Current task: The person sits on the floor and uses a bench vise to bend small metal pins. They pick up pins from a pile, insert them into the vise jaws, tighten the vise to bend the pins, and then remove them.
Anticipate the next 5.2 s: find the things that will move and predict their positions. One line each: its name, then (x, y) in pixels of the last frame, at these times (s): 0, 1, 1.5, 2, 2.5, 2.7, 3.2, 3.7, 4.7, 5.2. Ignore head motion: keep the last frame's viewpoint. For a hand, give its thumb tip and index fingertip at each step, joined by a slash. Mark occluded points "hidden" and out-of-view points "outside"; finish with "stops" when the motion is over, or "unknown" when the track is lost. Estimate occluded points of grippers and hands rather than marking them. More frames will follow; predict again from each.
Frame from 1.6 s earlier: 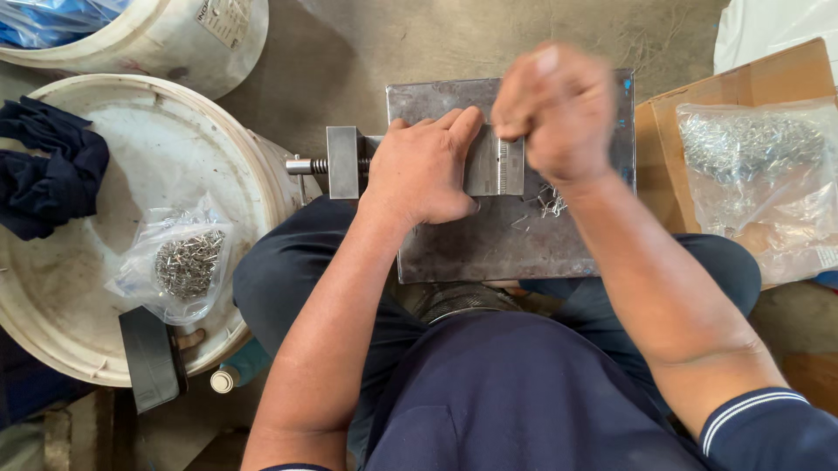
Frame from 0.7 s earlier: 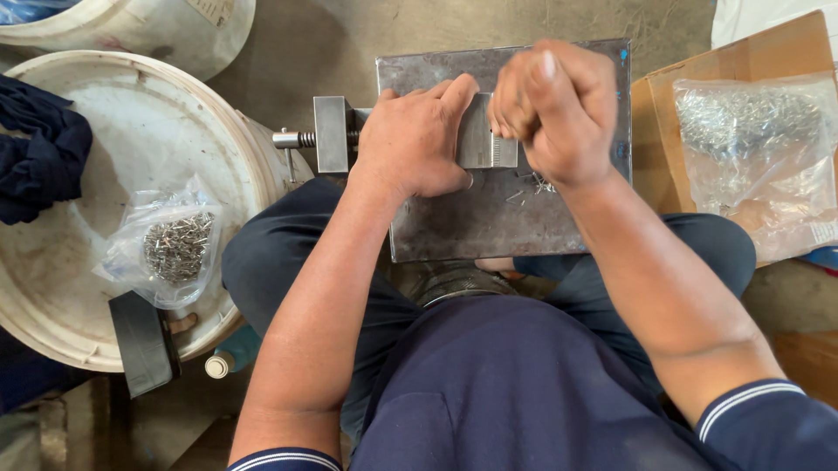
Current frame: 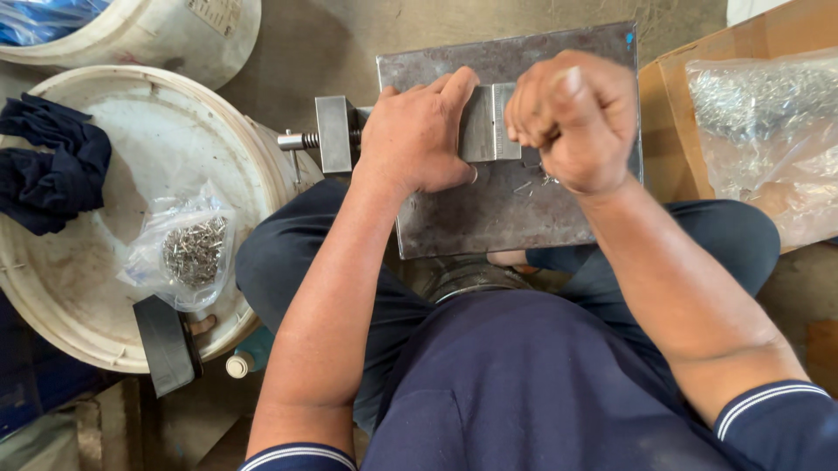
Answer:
brass block: hidden hidden (529, 96) (528, 75) (503, 37) (505, 52) (434, 64) (443, 64) stops
steel bench vise: (412, 128) (412, 128) (412, 128) (412, 128) (412, 128) (412, 128) (373, 127) (393, 135) (428, 104) (423, 109)
left hand: (464, 173)/(463, 92) (475, 173)/(473, 88) (471, 172)/(467, 90) (467, 169)/(465, 92) (470, 172)/(468, 66) (481, 180)/(459, 106) (233, 89)/(260, 74) (216, 107)/(271, 76) (289, 122)/(297, 102) (291, 102)/(301, 104)
right hand: (569, 76)/(548, 131) (525, 43)/(520, 103) (569, 14)/(550, 84) outside/(542, 61) outside/(471, 13) (431, 61)/(439, 53) (422, 103)/(432, 69) (448, 100)/(451, 75) (566, 174)/(566, 154) (544, 186)/(548, 166)

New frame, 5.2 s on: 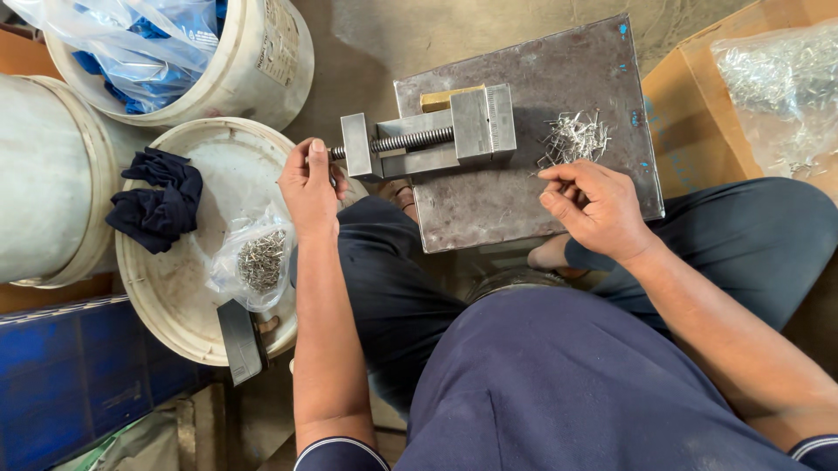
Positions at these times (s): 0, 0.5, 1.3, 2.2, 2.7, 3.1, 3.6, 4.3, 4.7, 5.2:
bunch of bent metal pins: (490, 119) (490, 119) (476, 131) (490, 182) (493, 186) (502, 189) (282, 271) hidden hidden hidden
left hand: (317, 143)/(327, 144) (316, 153)/(321, 153) (439, 145)/(525, 161) (450, 143)/(517, 156) (487, 159)/(506, 161) (500, 167)/(515, 170) (272, 253)/(284, 253) (238, 256)/(243, 253) (213, 253)/(230, 255) (224, 253)/(212, 244)
right hand: (544, 195)/(546, 175) (545, 197)/(548, 166) (504, 182)/(469, 88) (559, 203)/(566, 153) (553, 203)/(554, 166) (557, 201)/(559, 164) (590, 173)/(592, 152) (592, 160)/(590, 139) (597, 168)/(596, 158) (545, 185)/(544, 176)

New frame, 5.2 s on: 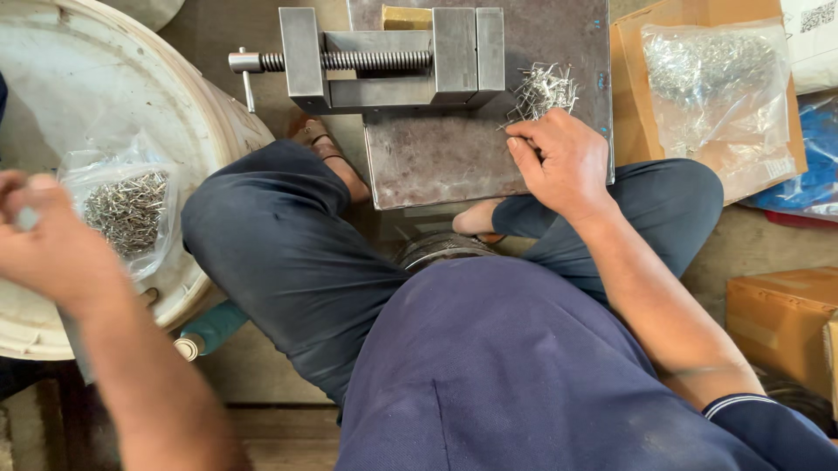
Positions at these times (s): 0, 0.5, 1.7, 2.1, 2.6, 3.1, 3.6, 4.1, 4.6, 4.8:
steel bench vise: (390, 60) (390, 60) (404, 46) stops
small metal pin: hidden (509, 144) (525, 155) (535, 134) (508, 7) (485, 16) (491, 10) (498, 3) outside outside
small metal pin: hidden (482, 127) (482, 127) (482, 127) (482, 127) (482, 127) (482, 127) (477, 134) (543, 6) outside
left hand: (48, 189)/(21, 172) (388, 140)/(384, 138) (225, 37)/(223, 21) (249, 61)/(211, 32) (164, 22)/(172, 15) (166, 6)/(173, 7) (185, 11)/(179, 10) (189, 13)/(192, 13) outside outside
right hand: (513, 141)/(514, 132) (512, 166)/(514, 142) (530, 163)/(537, 158) (540, 139)/(549, 136) (522, 11)/(529, 5) (489, 17)/(489, 8) (499, 151)/(498, 136) (476, 141)/(481, 130) outside/(555, 6) outside

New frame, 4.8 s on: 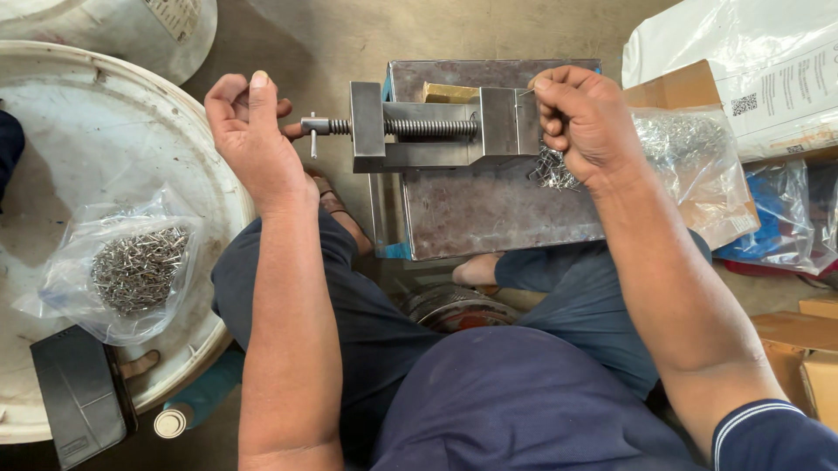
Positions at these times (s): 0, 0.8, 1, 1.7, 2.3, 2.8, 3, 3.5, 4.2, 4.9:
metal work stool: (504, 160) (504, 160) (504, 160) (504, 160) (504, 160) (503, 150) (502, 147) (494, 155) (493, 191) (494, 216)
left hand: (260, 80)/(247, 79) (263, 75)/(253, 78) (264, 77)/(254, 79) (258, 158)/(232, 149) (396, 201)/(385, 193) (390, 202)/(367, 187) (385, 201)/(371, 187) (392, 190)/(375, 178) (374, 172)/(363, 162) (374, 199)/(351, 187)
right hand: (540, 84)/(541, 92) (533, 86)/(538, 92) (544, 91)/(547, 88) (545, 196)/(551, 171) (587, 199)/(587, 182) (613, 205)/(636, 190) (605, 210)/(626, 179) (598, 198)/(614, 170) (593, 179)/(606, 156) (593, 175)/(602, 156)

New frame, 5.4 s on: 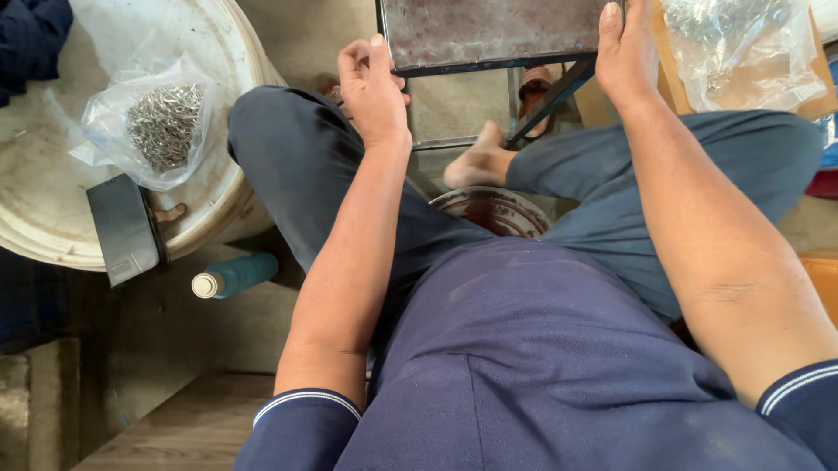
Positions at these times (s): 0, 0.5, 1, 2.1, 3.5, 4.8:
metal work stool: (492, 21) (509, 35) (509, 35) outside outside outside
left hand: (377, 42)/(378, 51) (512, 144)/(485, 141) (493, 185)/(481, 180) outside outside outside
right hand: (610, 7)/outside (594, 23)/outside (510, 202)/(525, 198) outside outside outside

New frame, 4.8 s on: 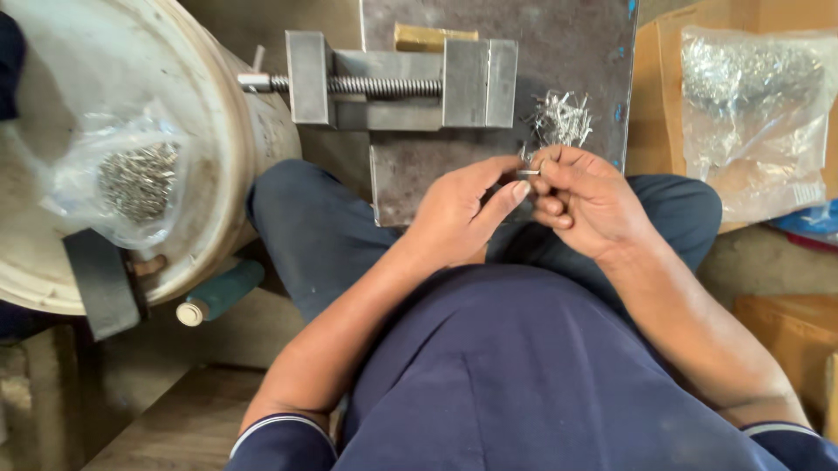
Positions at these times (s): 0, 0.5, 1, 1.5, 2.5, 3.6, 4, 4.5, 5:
small metal pin: (528, 171) (518, 122) (495, 72) (487, 76) hidden (488, 83) stops
small metal pin: hidden hidden hidden hidden (534, 175) (504, 180) (489, 184) (489, 190) (498, 87)
small metal pin: hidden hidden hidden hidden hidden (502, 183) (486, 185) (483, 192) (481, 182)
left hand: (514, 191)/(514, 173) (481, 174)/(482, 178) (473, 182)/(467, 178) (474, 182)/(468, 179) (476, 178)/(467, 176) (488, 193)/(491, 174) (481, 188)/(476, 201) (482, 195)/(479, 205) (474, 188)/(470, 202)
right hand: (553, 166)/(545, 173) (526, 125)/(531, 121) (507, 72)/(510, 64) (501, 78)/(501, 68) (539, 189)/(543, 181) (534, 175)/(532, 184) (508, 180)/(500, 173) (499, 191)/(497, 189) (513, 92)/(520, 87)

